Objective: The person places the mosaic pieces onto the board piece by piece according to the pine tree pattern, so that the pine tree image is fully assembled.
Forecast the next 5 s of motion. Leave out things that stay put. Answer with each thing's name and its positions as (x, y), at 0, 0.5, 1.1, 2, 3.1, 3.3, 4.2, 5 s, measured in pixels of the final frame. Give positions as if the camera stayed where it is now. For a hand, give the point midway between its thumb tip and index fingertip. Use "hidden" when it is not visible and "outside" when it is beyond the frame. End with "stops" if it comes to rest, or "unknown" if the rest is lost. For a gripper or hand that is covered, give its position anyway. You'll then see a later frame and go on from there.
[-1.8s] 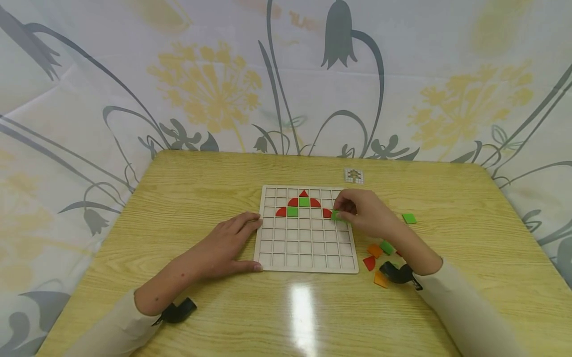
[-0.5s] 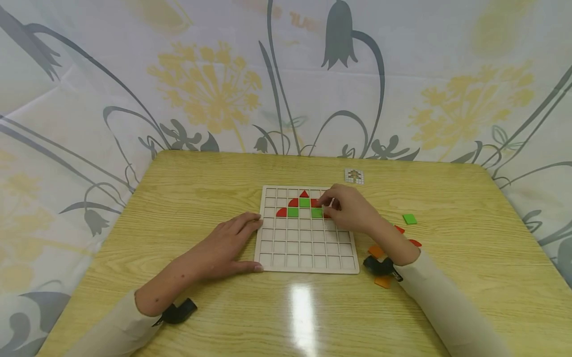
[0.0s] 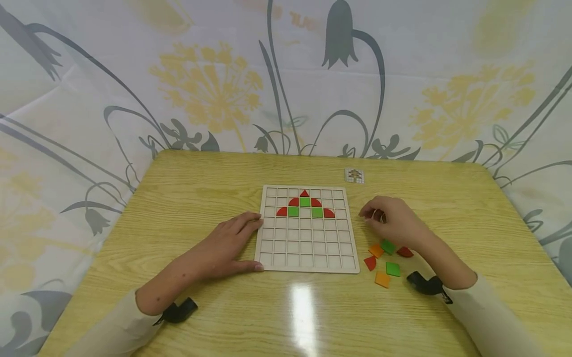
orange square mosaic tile: (376, 251) (376, 251) (374, 247) (328, 216) (304, 210) stops
right hand: (363, 219) (373, 248) (375, 246) (333, 215) (309, 207) (308, 210) (352, 212) (375, 253)

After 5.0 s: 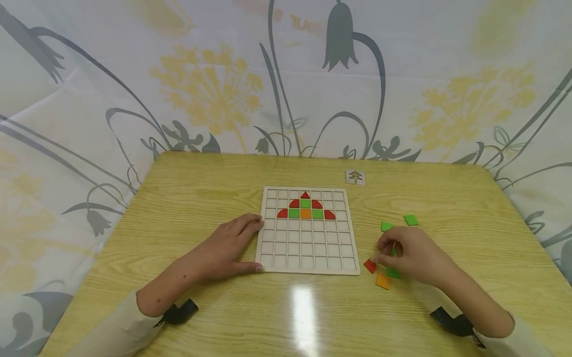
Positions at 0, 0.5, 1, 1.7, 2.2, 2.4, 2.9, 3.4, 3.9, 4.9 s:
red quarter-circle mosaic tile: (370, 266) (369, 262) (367, 249) (332, 225) (318, 220) (317, 223) stops
right hand: (376, 255) (369, 262) (366, 251) (333, 223) (320, 218) (319, 220) (320, 223) (322, 225) (366, 228) (396, 234)

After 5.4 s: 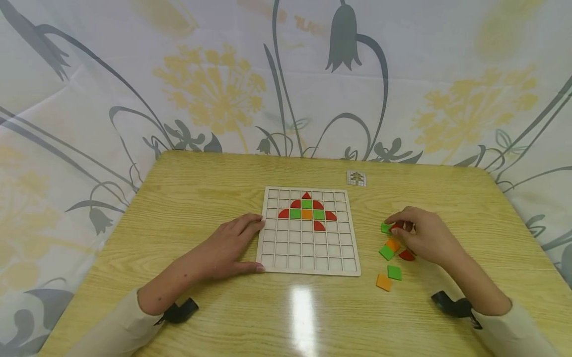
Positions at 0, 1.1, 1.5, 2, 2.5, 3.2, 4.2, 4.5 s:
red quarter-circle mosaic tile: (397, 226) (311, 223) (297, 223) stops
right hand: (389, 228) (314, 222) (300, 221) (297, 222) (306, 221) (367, 231) (382, 249) (380, 249)

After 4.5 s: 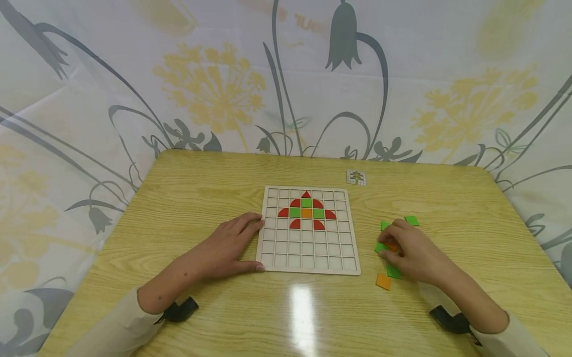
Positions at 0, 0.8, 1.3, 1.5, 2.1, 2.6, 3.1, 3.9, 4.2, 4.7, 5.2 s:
green square mosaic tile: (381, 248) (364, 243) (329, 226) (316, 225) (306, 221) stops
red quarter-circle mosaic tile: (416, 248) (416, 248) (416, 248) (416, 248) (416, 248) (416, 248) (416, 248) (416, 248) (416, 248) (415, 245) (404, 237)
right hand: (380, 248) (364, 241) (332, 225) (320, 222) (308, 219) (312, 221) (345, 226) (402, 235) (411, 244) (413, 248) (402, 237)

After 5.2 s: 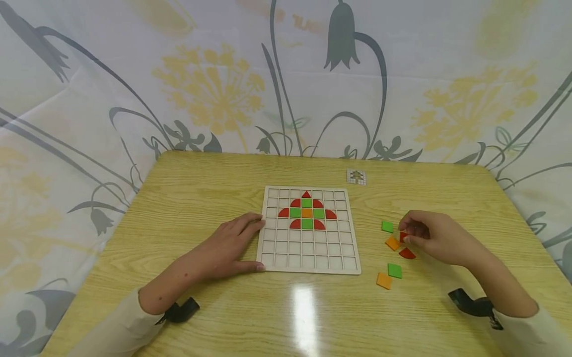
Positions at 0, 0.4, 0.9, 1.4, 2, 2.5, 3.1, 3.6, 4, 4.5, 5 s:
red quarter-circle mosaic tile: (404, 236) (377, 234) (346, 233) (333, 233) stops
right hand: (403, 236) (378, 233) (347, 232) (335, 229) (334, 234) (334, 235) (334, 235) (332, 237) (343, 236) (379, 240) (397, 246)

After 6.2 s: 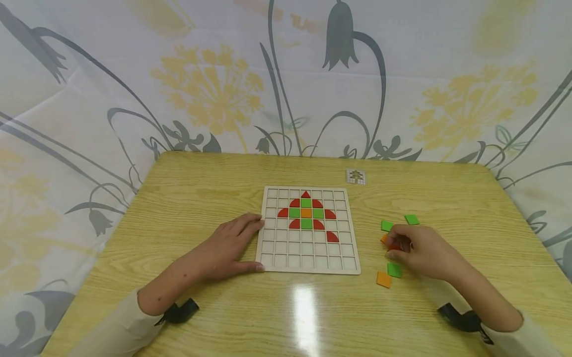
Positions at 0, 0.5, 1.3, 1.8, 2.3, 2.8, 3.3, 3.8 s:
red quarter-circle mosaic tile: (395, 247) (355, 239) (298, 233) (280, 232) stops
right hand: (388, 250) (353, 241) (303, 231) (286, 229) (285, 233) (318, 224) (366, 228) (380, 227)

